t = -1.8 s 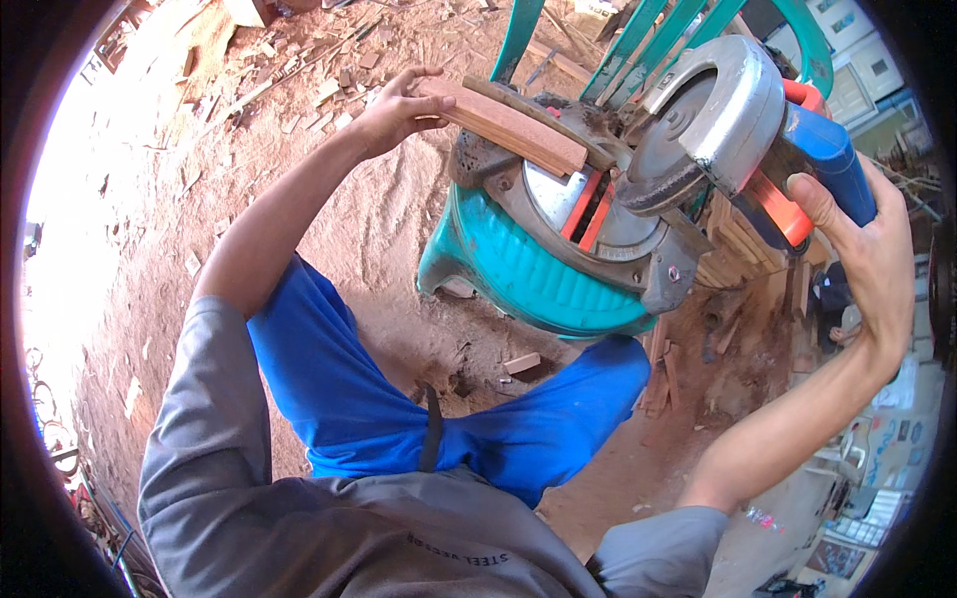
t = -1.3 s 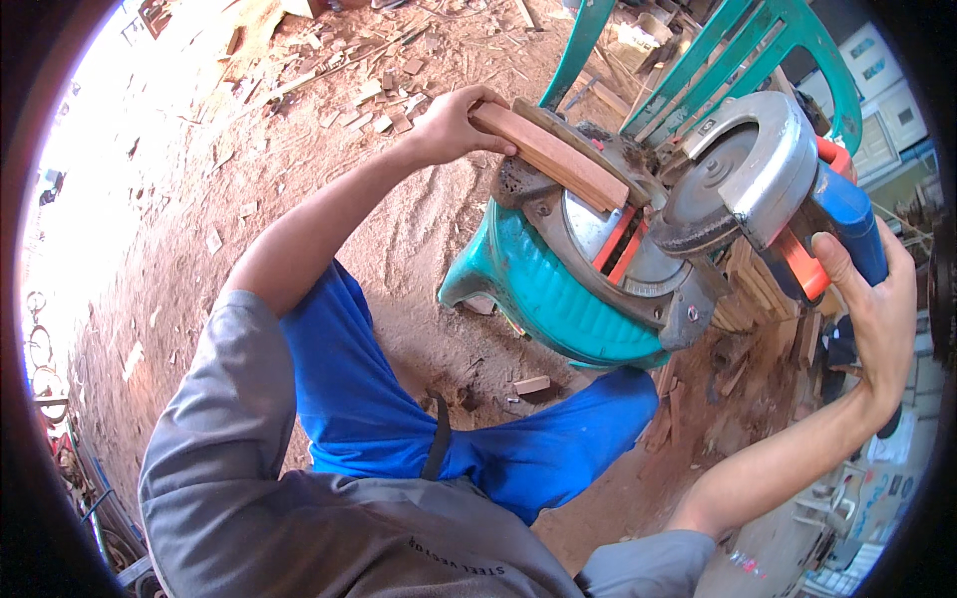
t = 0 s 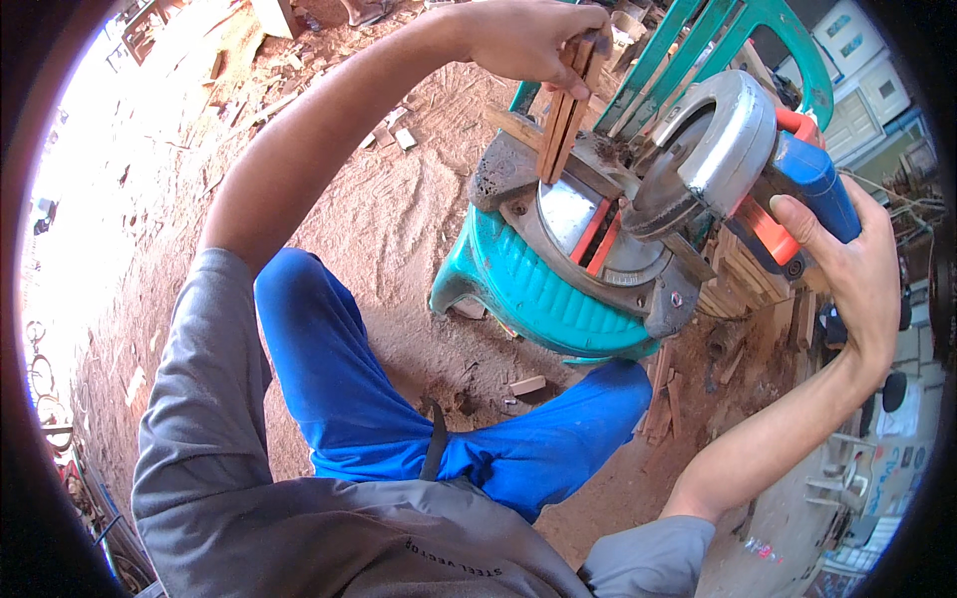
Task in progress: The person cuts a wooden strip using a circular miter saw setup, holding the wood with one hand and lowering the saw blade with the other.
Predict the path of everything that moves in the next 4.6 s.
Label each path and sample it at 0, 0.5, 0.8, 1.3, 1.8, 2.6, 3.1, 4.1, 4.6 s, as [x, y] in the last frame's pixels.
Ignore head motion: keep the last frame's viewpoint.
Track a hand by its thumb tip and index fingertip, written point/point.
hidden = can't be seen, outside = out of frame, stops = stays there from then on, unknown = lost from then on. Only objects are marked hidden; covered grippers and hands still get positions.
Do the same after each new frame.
stack of wooden strips: [565, 117] [502, 117] [482, 143] [459, 161] [465, 169] [460, 161] [479, 140] [523, 160] [513, 154]
left hand: [584, 100]/[600, 50] [460, 93]/[471, 53] [429, 132]/[436, 107] [478, 121]/[463, 135] [470, 131]/[480, 137] [476, 162]/[491, 129] [538, 194]/[541, 184] [457, 101]/[408, 87] [478, 124]/[451, 111]

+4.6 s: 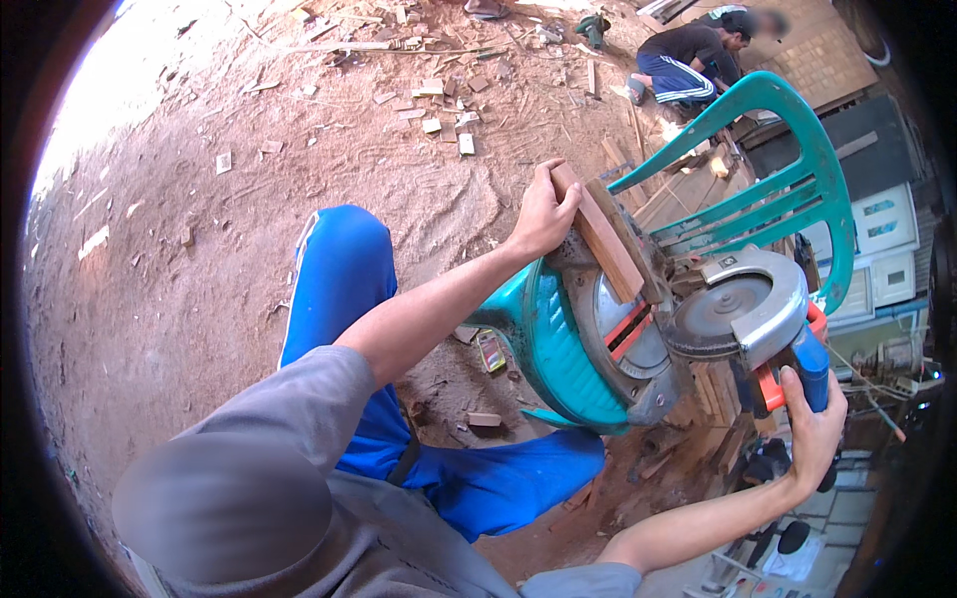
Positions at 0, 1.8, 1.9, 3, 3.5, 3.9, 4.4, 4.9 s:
stack of wooden strips: [600, 233] [616, 252] [614, 254] [614, 248] stops
miter saw with blue handle: [745, 311] [740, 320] [738, 322] [740, 323] [740, 315] [736, 316] [745, 319] [756, 327]
left hand: [577, 187]/[556, 161] [592, 196]/[579, 167] [591, 195]/[577, 166] [583, 184]/[556, 164] [589, 194]/[569, 173] [595, 196]/[573, 168] [588, 209]/[595, 182] [594, 213]/[599, 184]
right hand: [790, 370]/[799, 371] [788, 370]/[795, 366] [788, 370]/[795, 367] [788, 367]/[800, 363] [788, 372]/[802, 359] [794, 378]/[801, 367] [799, 383]/[808, 375] [805, 395]/[819, 388]

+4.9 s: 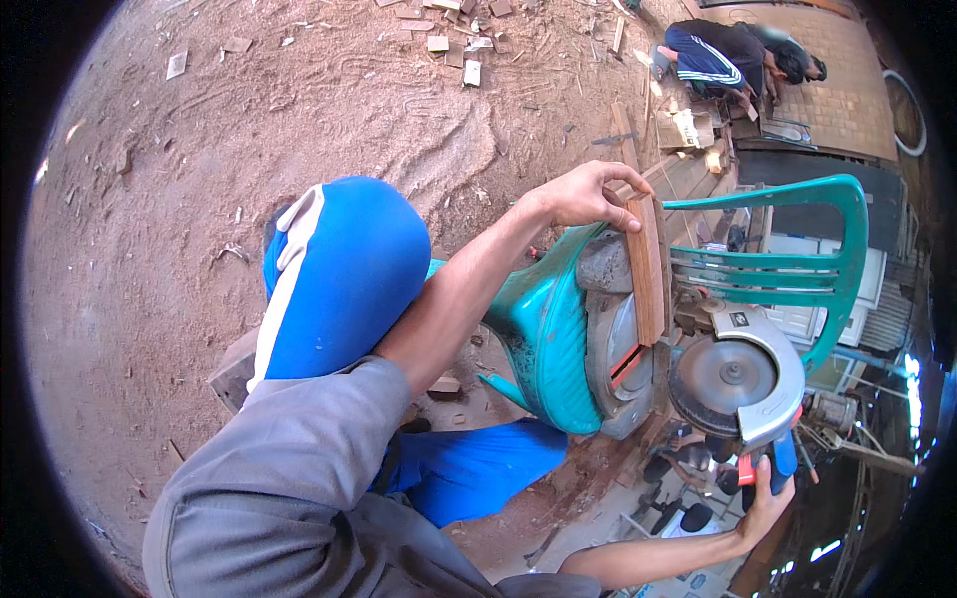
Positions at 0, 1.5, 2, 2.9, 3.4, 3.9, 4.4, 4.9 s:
miter saw with blue handle: [740, 381] [742, 382] [741, 383] [739, 382] [738, 386] [730, 391] [722, 393] [716, 391]
left hand: [639, 233]/[647, 195] [636, 234]/[648, 198] [636, 234]/[650, 197] [639, 228]/[646, 193] [630, 223]/[644, 193] [624, 215]/[637, 183] stops
right hand: [763, 461]/[774, 453] [766, 464]/[778, 457] [766, 463]/[774, 457] [765, 461]/[773, 455] [760, 459]/[764, 452] [746, 462]/[754, 454] [725, 467]/[740, 461] [712, 471]/[732, 465]

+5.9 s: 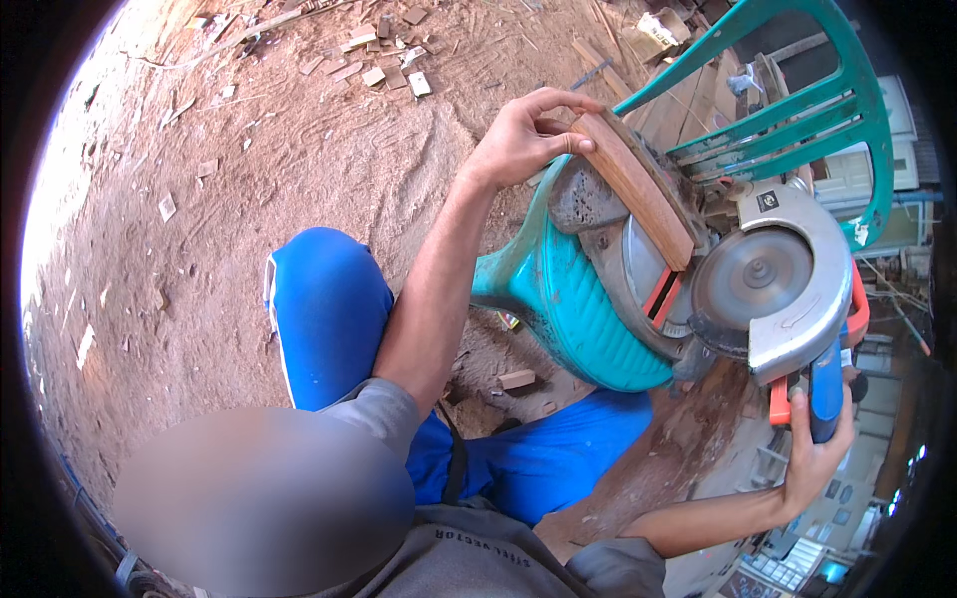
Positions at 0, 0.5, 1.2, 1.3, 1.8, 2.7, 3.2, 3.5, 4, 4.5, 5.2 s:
stack of wooden strips: [639, 188] [638, 190] [636, 190] [636, 190] [635, 188] [627, 188] [596, 177] [598, 185] [594, 182] [597, 182] [601, 187]
miter saw with blue handle: [775, 284] [773, 288] [770, 288] [768, 289] [768, 291] [772, 305] [783, 307] [804, 324] [814, 331] [809, 328] [822, 315]
left hand: [593, 146]/[594, 105] [592, 146]/[592, 110] [591, 144]/[591, 105] [591, 143]/[592, 103] [586, 139]/[587, 102] [576, 138]/[576, 100] [534, 93]/[536, 72] [541, 99]/[545, 86] [539, 99]/[542, 86] [539, 102]/[542, 89] [539, 108]/[544, 94]
right hand: [802, 392]/[822, 378] [800, 393]/[821, 381] [787, 397]/[811, 388] [786, 397]/[810, 388] [783, 395]/[811, 385] [776, 394]/[806, 386] [771, 390]/[806, 389] [800, 424]/[817, 389] [823, 404]/[810, 386] [834, 385]/[804, 387] [867, 350]/[835, 367]

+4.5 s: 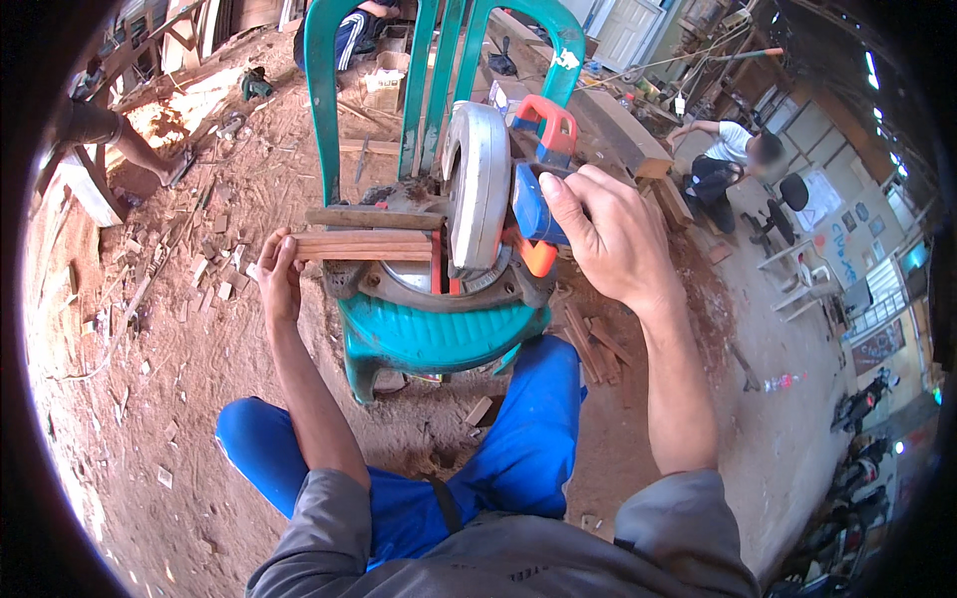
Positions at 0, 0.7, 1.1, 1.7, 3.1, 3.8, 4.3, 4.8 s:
miter saw with blue handle: [484, 187] [486, 168] [486, 167] [485, 169] [481, 172] [473, 166] [476, 152] [481, 144]
right hand: [546, 187]/[571, 212] [539, 133]/[576, 169] [539, 129]/[575, 169] [540, 132]/[572, 170] [550, 122]/[578, 156] [553, 95]/[585, 128] [554, 50]/[595, 95] [555, 61]/[585, 84]

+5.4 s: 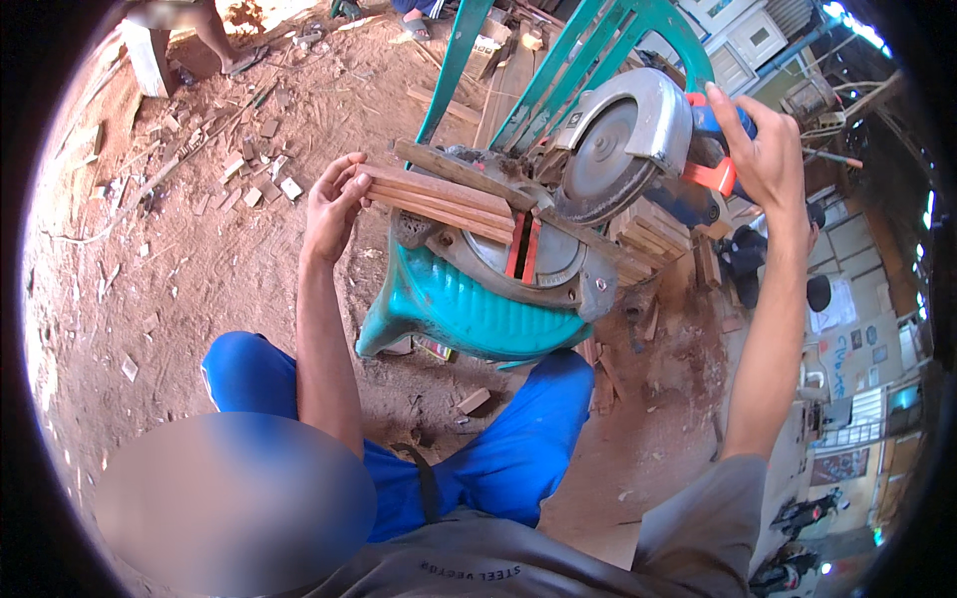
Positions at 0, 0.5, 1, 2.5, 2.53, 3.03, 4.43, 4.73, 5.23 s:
stack of wooden strips: [438, 200] [423, 206] [471, 289] [532, 328] [533, 330] [512, 342] [535, 270] stops
single wooden strip: hidden hidden hidden [607, 308] [609, 307] [631, 310] [656, 259] [642, 252] [624, 248]
left hand: [363, 175]/[364, 156] [346, 187]/[344, 162] [400, 218]/[409, 186] [562, 320]/[566, 267] [565, 323]/[568, 267] [550, 333]/[561, 278] [560, 265]/[592, 202] [554, 256]/[574, 190] [557, 233]/[562, 184]
right hand: [711, 93]/[731, 123] [736, 246]/[738, 227] [508, 366]/[539, 319] [656, 379]/[654, 338] [660, 380]/[660, 339] [696, 365]/[690, 324] [731, 318]/[729, 277] [718, 309]/[715, 268] [705, 305]/[704, 264]

